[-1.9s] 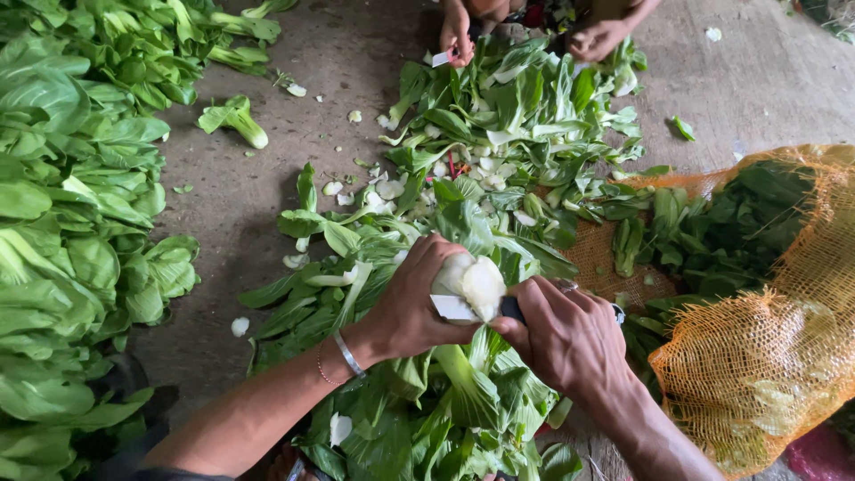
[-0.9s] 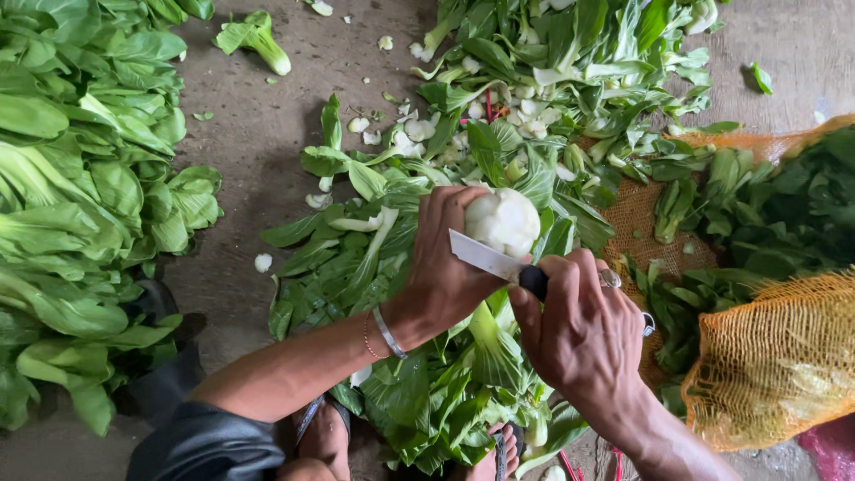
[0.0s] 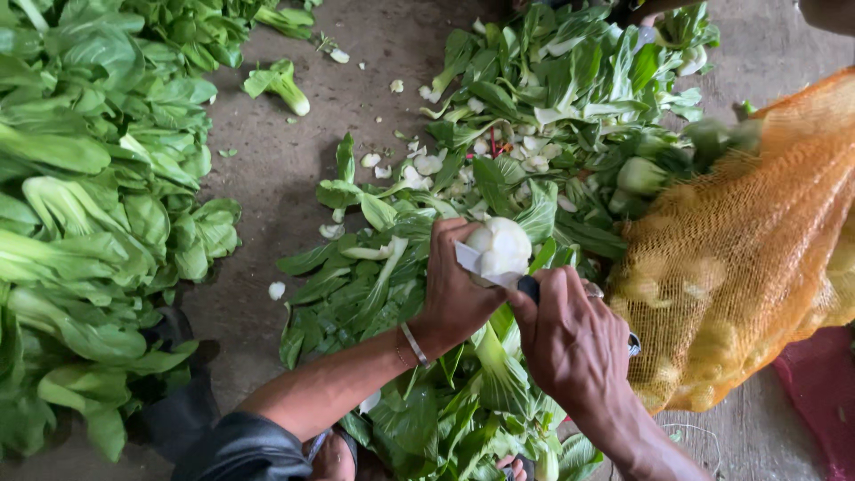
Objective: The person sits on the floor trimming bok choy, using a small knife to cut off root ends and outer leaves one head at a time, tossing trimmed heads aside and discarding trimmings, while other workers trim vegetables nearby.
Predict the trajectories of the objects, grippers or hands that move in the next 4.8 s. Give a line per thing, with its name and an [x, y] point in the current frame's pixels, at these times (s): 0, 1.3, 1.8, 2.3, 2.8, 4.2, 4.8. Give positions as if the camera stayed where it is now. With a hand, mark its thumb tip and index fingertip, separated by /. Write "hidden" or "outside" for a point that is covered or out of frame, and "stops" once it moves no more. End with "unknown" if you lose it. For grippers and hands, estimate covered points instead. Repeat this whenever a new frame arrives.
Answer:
small black-handled knife: [514, 278] [534, 296] [522, 285] [528, 280] [521, 290] [556, 301] [543, 286]
head of bok choy: [497, 251] [500, 244] [484, 228] [499, 255] [502, 254] [515, 304] [501, 293]
left hand: [531, 288]/[474, 225] [509, 272]/[478, 209] [515, 252]/[459, 200] [510, 277]/[471, 225] [514, 280]/[474, 228] [525, 332]/[506, 261] [505, 330]/[498, 252]
right hand: [515, 289]/[542, 289] [517, 312]/[554, 274] [519, 298]/[549, 281] [528, 296]/[549, 285] [522, 309]/[544, 296] [512, 351]/[530, 265] [498, 338]/[533, 269]

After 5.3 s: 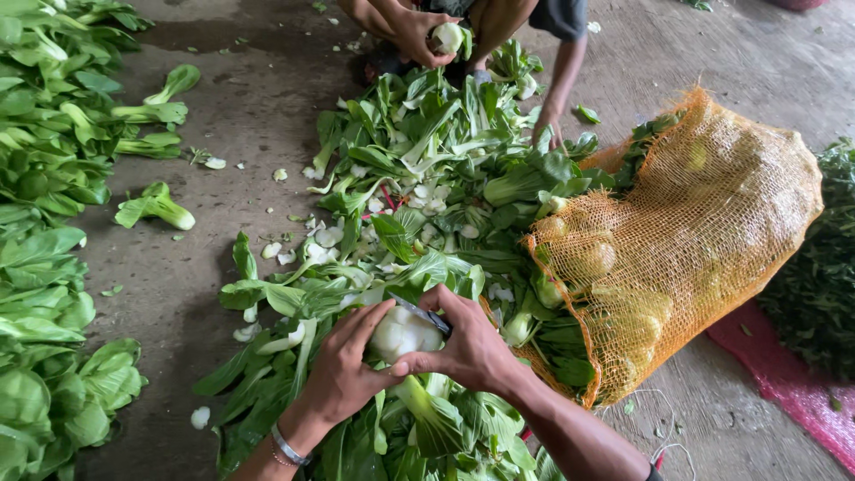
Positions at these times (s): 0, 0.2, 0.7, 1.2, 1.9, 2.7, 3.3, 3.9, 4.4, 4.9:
small black-handled knife: [433, 319] [438, 325] [418, 334] [410, 353] [454, 310] [468, 287] [495, 323] [515, 349] [523, 340] [522, 336]
head of bok choy: [401, 337] [358, 309] [379, 316] [385, 338] [394, 345] [383, 290] [235, 318] [241, 355] [217, 354] [141, 348]
left hand: [412, 368]/[387, 298] [391, 332]/[360, 275] [376, 355]/[389, 289] [398, 392]/[403, 338] [405, 398]/[407, 342] [363, 330]/[392, 310] [216, 320]/[243, 312] [220, 349]/[251, 341] [204, 342]/[254, 335] [114, 341]/[140, 326]
right hand: [400, 374]/[425, 313] [397, 361]/[430, 325] [413, 345]/[436, 321] [406, 365]/[430, 337] [442, 325]/[451, 303] [459, 279]/[439, 269] [478, 360]/[478, 347] [507, 346]/[497, 361] [514, 340]/[502, 346] [505, 337]/[497, 342]

